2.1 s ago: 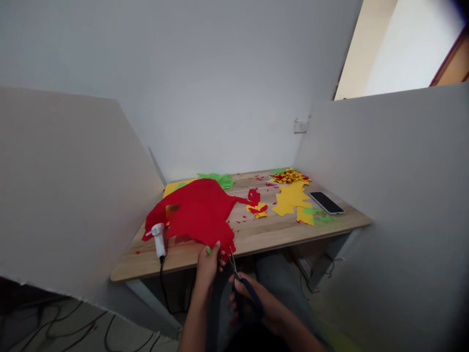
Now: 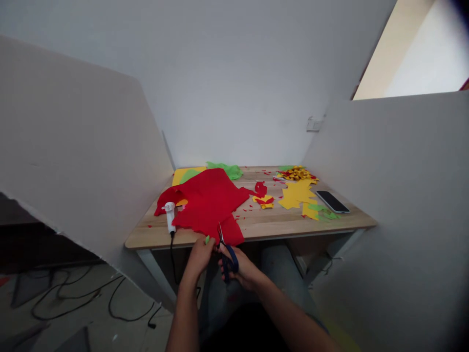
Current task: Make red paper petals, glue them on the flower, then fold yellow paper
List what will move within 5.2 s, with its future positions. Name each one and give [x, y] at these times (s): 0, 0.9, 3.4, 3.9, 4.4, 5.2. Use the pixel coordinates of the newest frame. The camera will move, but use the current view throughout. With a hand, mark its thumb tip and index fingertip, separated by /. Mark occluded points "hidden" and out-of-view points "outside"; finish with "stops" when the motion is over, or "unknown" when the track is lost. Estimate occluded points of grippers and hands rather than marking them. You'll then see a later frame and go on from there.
dark-handled scissors: [226, 252] [231, 274] [229, 207] [230, 211] [255, 206] [297, 195]
large red crepe paper sheet: [208, 201] [209, 199] hidden hidden hidden [220, 186]
small green paper scrap: [207, 240] [194, 237] hidden hidden hidden hidden
left hand: [215, 239]/[214, 248] [205, 231]/[206, 246] unknown
right hand: [221, 243]/[218, 252] [228, 266]/[224, 273] [227, 215]/[231, 221] [229, 221]/[232, 224] [258, 211]/[252, 207] [260, 184]/[256, 193]

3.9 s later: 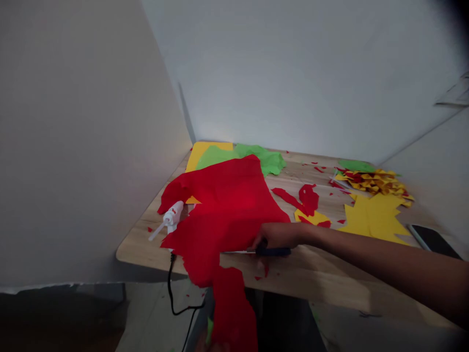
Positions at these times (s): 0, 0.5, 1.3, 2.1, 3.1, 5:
dark-handled scissors: [262, 251] [311, 256] [384, 238] [384, 238] [384, 238] [338, 337]
large red crepe paper sheet: hidden hidden [253, 208] [242, 202] [211, 154] [200, 163]
red crepe paper petal piece: hidden hidden [302, 232] [335, 199] [329, 196] [281, 255]
right hand: [259, 272]/[260, 267] [312, 265]/[299, 246] [333, 221]/[317, 231] [349, 194]/[353, 207] [345, 195]/[337, 199] outside/[307, 333]

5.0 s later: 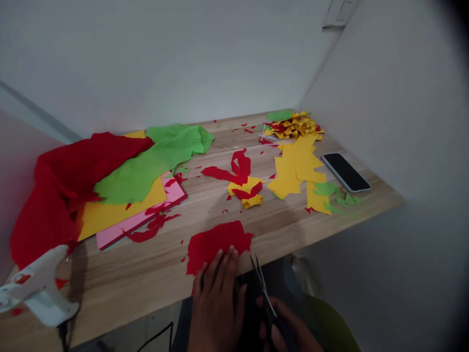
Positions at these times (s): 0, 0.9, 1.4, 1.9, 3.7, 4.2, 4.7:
dark-handled scissors: [268, 304] [258, 296] [256, 287] [253, 287] [263, 309] [265, 320] [261, 331]
red crepe paper petal piece: [218, 245] [217, 248] [218, 251] [218, 252] [219, 254] [231, 257] [229, 259]
left hand: [236, 285]/[240, 252] [228, 281]/[238, 260] [225, 287]/[238, 266] [223, 287]/[237, 272] [234, 317]/[238, 323] [230, 275]/[238, 301] [231, 279]/[234, 308]
right hand: [268, 327]/[253, 304] [249, 304]/[246, 291] [247, 295]/[246, 288] [246, 292]/[247, 285] [263, 336]/[252, 310] [271, 350]/[253, 319] [259, 348]/[246, 330]

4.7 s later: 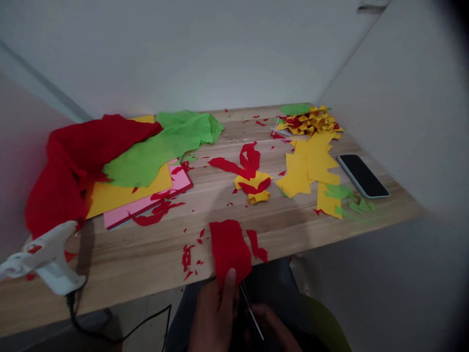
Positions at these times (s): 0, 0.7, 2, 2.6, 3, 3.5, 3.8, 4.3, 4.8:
dark-handled scissors: [257, 326] [253, 318] [249, 297] [247, 280] [250, 287] [259, 244] [292, 244] [296, 258] [264, 290]
red crepe paper petal piece: [230, 252] [228, 253] [227, 268] [224, 271] [209, 258] [178, 233] [191, 236] [204, 230] [200, 227]
red crepe paper offcut strip: hidden hidden [242, 253] [242, 253] [242, 253] [242, 253] [242, 253] [240, 255] [240, 238]
left hand: [231, 272]/[232, 300] [238, 279]/[238, 300] [233, 295]/[237, 306] [232, 298]/[239, 319] unknown
right hand: [254, 341]/[241, 321] [253, 344]/[240, 313] [242, 310]/[236, 298] [242, 284]/[236, 284] [240, 302]/[238, 289] [253, 242]/[253, 245] [285, 249]/[279, 233] [291, 265]/[284, 246] unknown

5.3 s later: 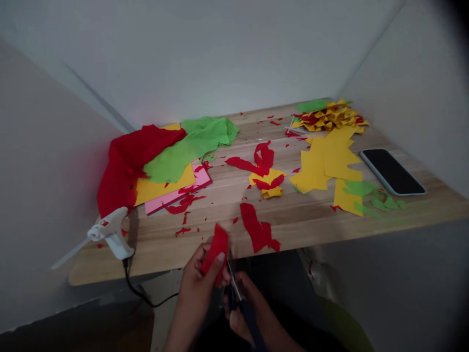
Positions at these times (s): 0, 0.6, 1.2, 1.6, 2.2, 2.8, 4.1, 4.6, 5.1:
dark-handled scissors: [240, 299] [234, 292] [230, 290] [233, 281] [222, 288] [227, 276] [218, 288] [226, 291] [219, 286]
red crepe paper petal piece: [216, 250] [214, 260] [201, 262] [200, 252] [195, 249] [179, 234] [192, 242] stops
left hand: [226, 252]/[221, 255] [224, 265]/[216, 252] [208, 268]/[203, 241] [199, 261]/[199, 243] [196, 258]/[181, 276] [181, 251]/[185, 245] [190, 235]/[190, 238] [191, 236]/[192, 238] [192, 235]/[194, 237]
right hand: [230, 313]/[225, 288] [224, 304]/[226, 293] [223, 302]/[220, 295] [226, 288]/[223, 280] [219, 297]/[212, 291] [217, 285]/[217, 277] [207, 297]/[215, 288] [212, 301]/[220, 292] [202, 299]/[215, 285]

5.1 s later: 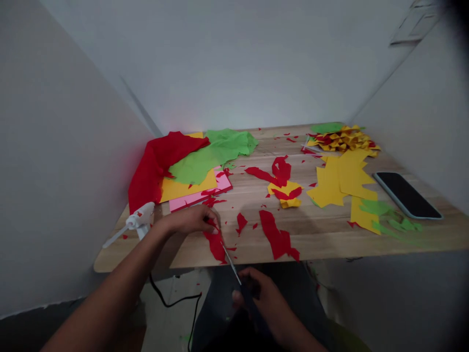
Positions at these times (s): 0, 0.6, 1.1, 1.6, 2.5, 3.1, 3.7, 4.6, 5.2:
dark-handled scissors: [241, 286] [244, 290] [246, 280] [247, 276] [254, 284] [262, 299] [263, 306] [260, 304] [258, 308]
red crepe paper petal piece: [215, 242] [219, 241] [233, 224] [238, 230] [229, 242] [235, 250] [234, 255] [229, 261] [227, 266]
left hand: [216, 233]/[217, 235] [215, 231]/[222, 230] [231, 210]/[228, 205] [225, 226]/[224, 232] [245, 253]/[237, 267] [238, 260]/[237, 282] [248, 269]/[248, 284] [246, 273]/[246, 287] [240, 280]/[241, 295]
right hand: [228, 295]/[235, 285] [233, 297]/[237, 288] [241, 279]/[235, 277] [246, 274]/[236, 275] [249, 292]/[239, 281] [260, 307]/[250, 302] [256, 316]/[249, 303] [249, 316]/[249, 308] [249, 319]/[247, 314]

